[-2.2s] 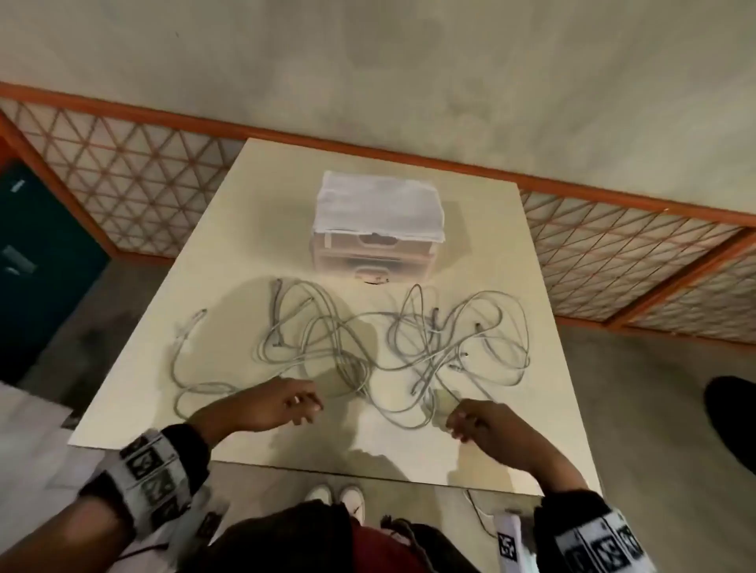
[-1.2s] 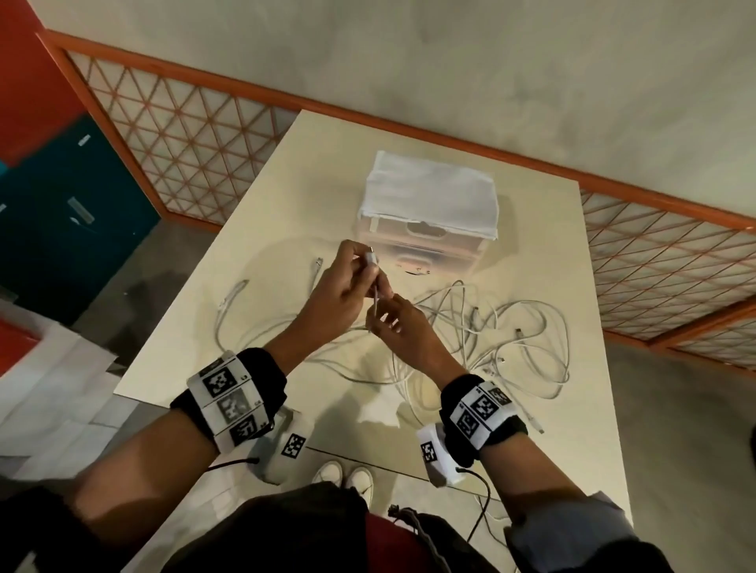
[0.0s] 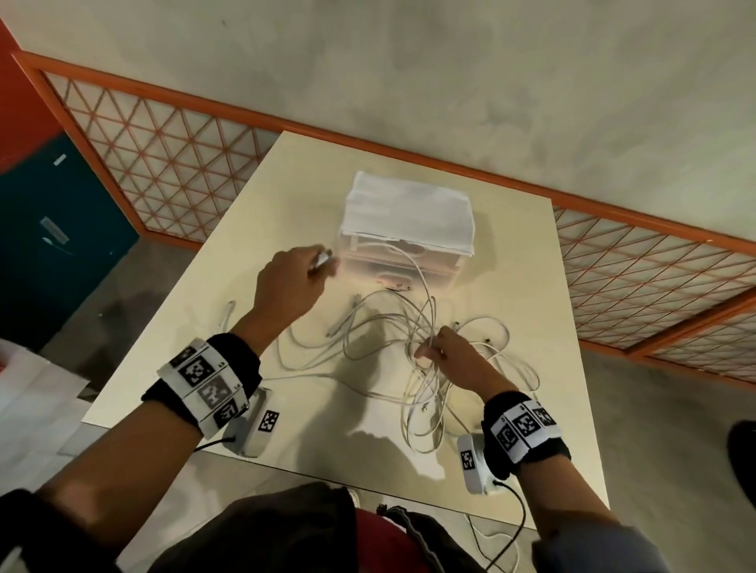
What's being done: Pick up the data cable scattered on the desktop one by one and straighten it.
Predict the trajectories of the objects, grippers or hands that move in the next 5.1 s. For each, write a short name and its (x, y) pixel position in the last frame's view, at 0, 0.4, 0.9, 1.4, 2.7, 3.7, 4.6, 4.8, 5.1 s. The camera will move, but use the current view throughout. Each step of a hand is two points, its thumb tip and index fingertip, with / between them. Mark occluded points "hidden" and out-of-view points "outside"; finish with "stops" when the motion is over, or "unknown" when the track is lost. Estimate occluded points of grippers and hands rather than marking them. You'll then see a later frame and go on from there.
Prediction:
white data cables: (404, 337) (408, 330) (409, 343) (405, 334) (401, 355) (309, 331) (325, 339) (357, 337) (355, 357)
left hand: (335, 257)/(329, 268) (326, 325)/(310, 319) (398, 287)/(404, 296) (338, 217)/(333, 238) (352, 266)/(345, 278) (247, 273)/(233, 279) (292, 317)/(279, 299) (314, 289)/(316, 296) (323, 268)/(341, 278)
right hand: (422, 350)/(418, 361) (478, 249)/(457, 266) (399, 294)/(387, 307) (449, 351)/(443, 363) (454, 332)/(454, 344) (304, 368)/(307, 370) (359, 325)/(349, 323) (369, 314)/(360, 309) (357, 349)/(340, 343)

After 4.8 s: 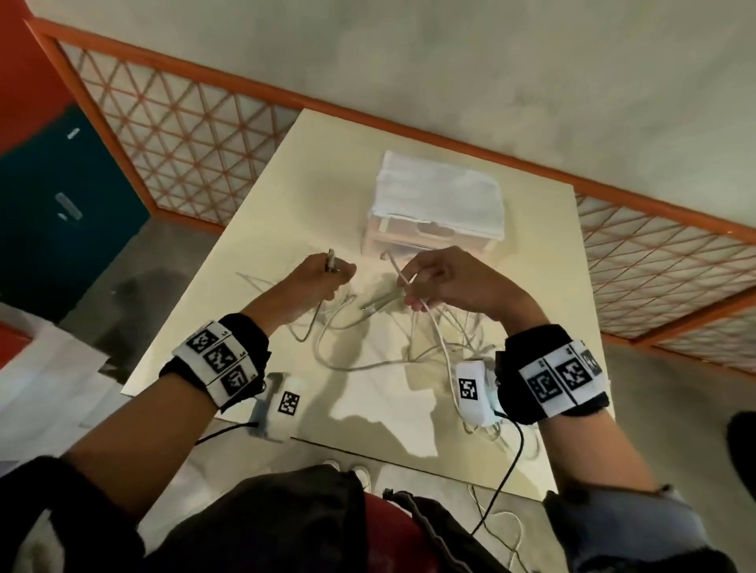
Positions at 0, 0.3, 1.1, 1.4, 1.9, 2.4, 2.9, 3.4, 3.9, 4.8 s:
white data cables: (396, 317) (394, 336) (397, 308) (410, 311) (424, 314) (429, 318) (435, 324) (441, 316) (441, 319) (449, 320)
left hand: (351, 269)/(353, 276) (362, 248)/(379, 259) (381, 187)/(393, 210) (406, 254)/(388, 237) (361, 202)/(347, 206) (411, 247)/(414, 237) (433, 235)/(422, 259) (361, 237)/(337, 263) (415, 256)/(424, 267) (394, 239)/(360, 253)
right hand: (411, 294)/(402, 289) (397, 328)/(380, 322) (380, 315)/(390, 314) (430, 301)/(444, 302) (466, 280)/(486, 318) (455, 268)/(466, 308) (476, 242)/(475, 307) (498, 256)/(496, 293) (442, 265)/(435, 281) (504, 273)/(496, 287)

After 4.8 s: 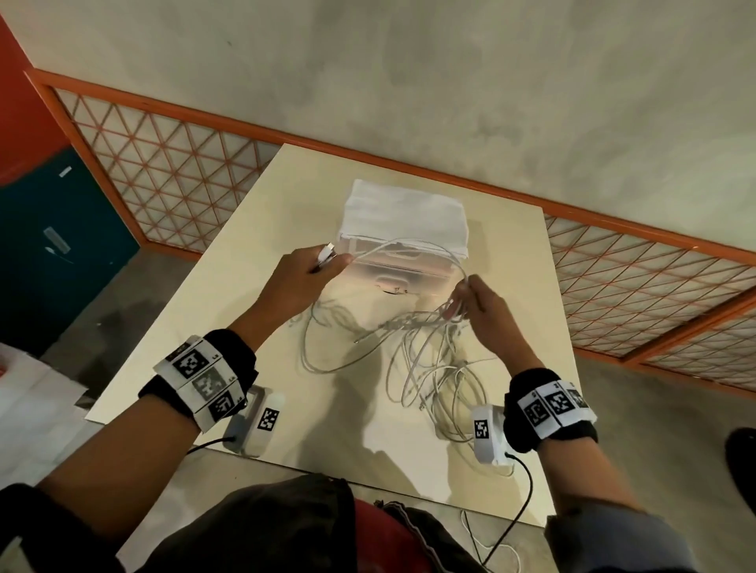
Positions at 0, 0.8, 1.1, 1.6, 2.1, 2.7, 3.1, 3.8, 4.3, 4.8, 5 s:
white data cables: (408, 333) (400, 354) (401, 351) (404, 339) (386, 340) (353, 332) (306, 333) (351, 336) (367, 339) stops
left hand: (349, 256)/(315, 270) (392, 310)/(390, 316) (385, 270)/(374, 288) (361, 261)/(339, 279) (343, 258)/(324, 273) (299, 265)/(282, 271) (282, 281)/(269, 287) (336, 311)/(315, 281) (373, 317)/(350, 288) (351, 313)/(347, 278) (349, 311)/(346, 274)
right hand: (462, 288)/(456, 301) (394, 299)/(396, 306) (397, 325)/(412, 328) (426, 290)/(424, 296) (422, 298)/(423, 299) (372, 330)/(389, 286) (336, 354)/(330, 352) (343, 299)/(358, 281) (359, 286)/(361, 277) (387, 273)/(383, 277) (376, 255)/(374, 250)

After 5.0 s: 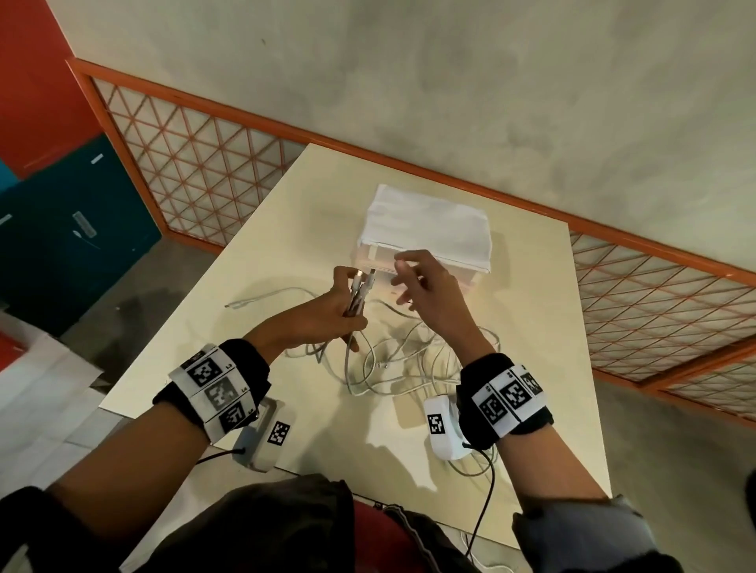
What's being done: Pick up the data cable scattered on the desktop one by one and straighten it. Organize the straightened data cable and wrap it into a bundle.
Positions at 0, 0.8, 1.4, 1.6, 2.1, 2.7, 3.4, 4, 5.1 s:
white data cables: (378, 348) (385, 341) (381, 341) (381, 341) (386, 335) (420, 334) (445, 324) (427, 343) (413, 316)
left hand: (367, 321)/(366, 283) (377, 273)/(388, 287) (384, 272)/(381, 300) (376, 246)/(380, 277) (379, 221)/(345, 233) (369, 268)/(357, 275) (346, 268)/(335, 281) (393, 302)/(395, 285) (350, 206)/(349, 226)
right hand: (398, 265)/(396, 260) (395, 268)/(399, 261) (396, 263)/(390, 263) (381, 282)/(402, 239) (366, 335)/(385, 348) (392, 298)/(399, 324) (446, 252)/(443, 265) (413, 307)/(412, 313) (420, 349)/(429, 328)

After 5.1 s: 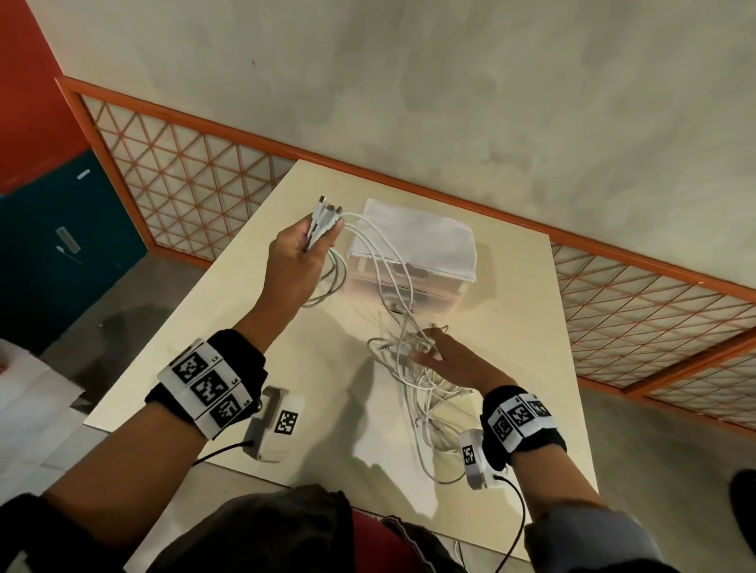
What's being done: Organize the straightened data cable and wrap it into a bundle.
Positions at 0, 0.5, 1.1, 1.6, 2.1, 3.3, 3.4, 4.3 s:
white data cables: (402, 325) (406, 325) (411, 345) (408, 352) (414, 336) (397, 335) (394, 330) (401, 361)
left hand: (339, 219)/(339, 238) (374, 219)/(372, 231) (290, 271)/(272, 277) (383, 282)/(373, 307) (356, 219)/(345, 253) (331, 208)/(323, 246) (317, 207)/(314, 244) (395, 306)/(398, 333)
right hand: (409, 357)/(418, 337) (381, 297)/(382, 299) (421, 293)/(411, 313) (389, 300)/(389, 317) (415, 337)/(417, 314) (400, 311)/(383, 356) (405, 311)/(398, 372) (398, 296)/(401, 335)

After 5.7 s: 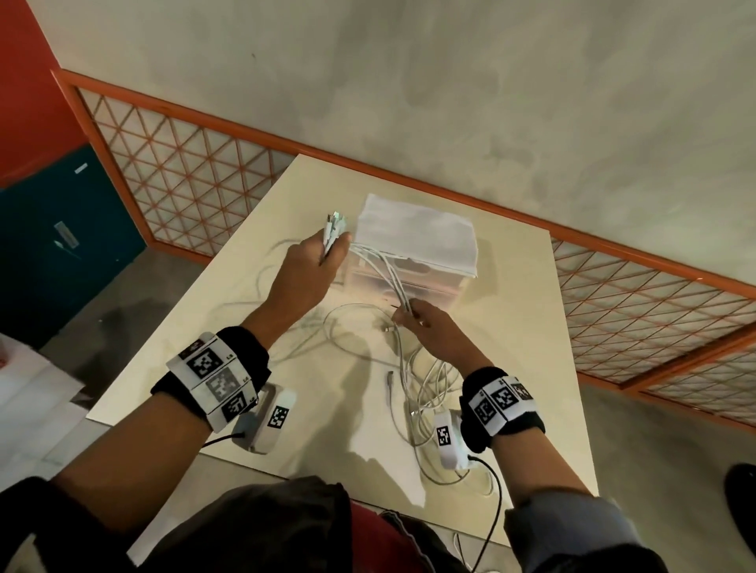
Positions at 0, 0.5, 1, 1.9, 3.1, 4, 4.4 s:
white data cables: (390, 325) (320, 332) (324, 352) (361, 357) (335, 354) stops
left hand: (348, 236)/(328, 264) (311, 288)/(293, 294) (337, 347)/(322, 341) (393, 271)/(391, 299) (311, 228)/(308, 239) (296, 238)/(292, 267) (345, 281)/(344, 270)
right hand: (398, 315)/(398, 321) (383, 401)/(382, 388) (380, 341)/(377, 322) (369, 336)/(377, 333) (427, 341)/(426, 370) (420, 338)/(422, 359) (416, 302)/(411, 313)

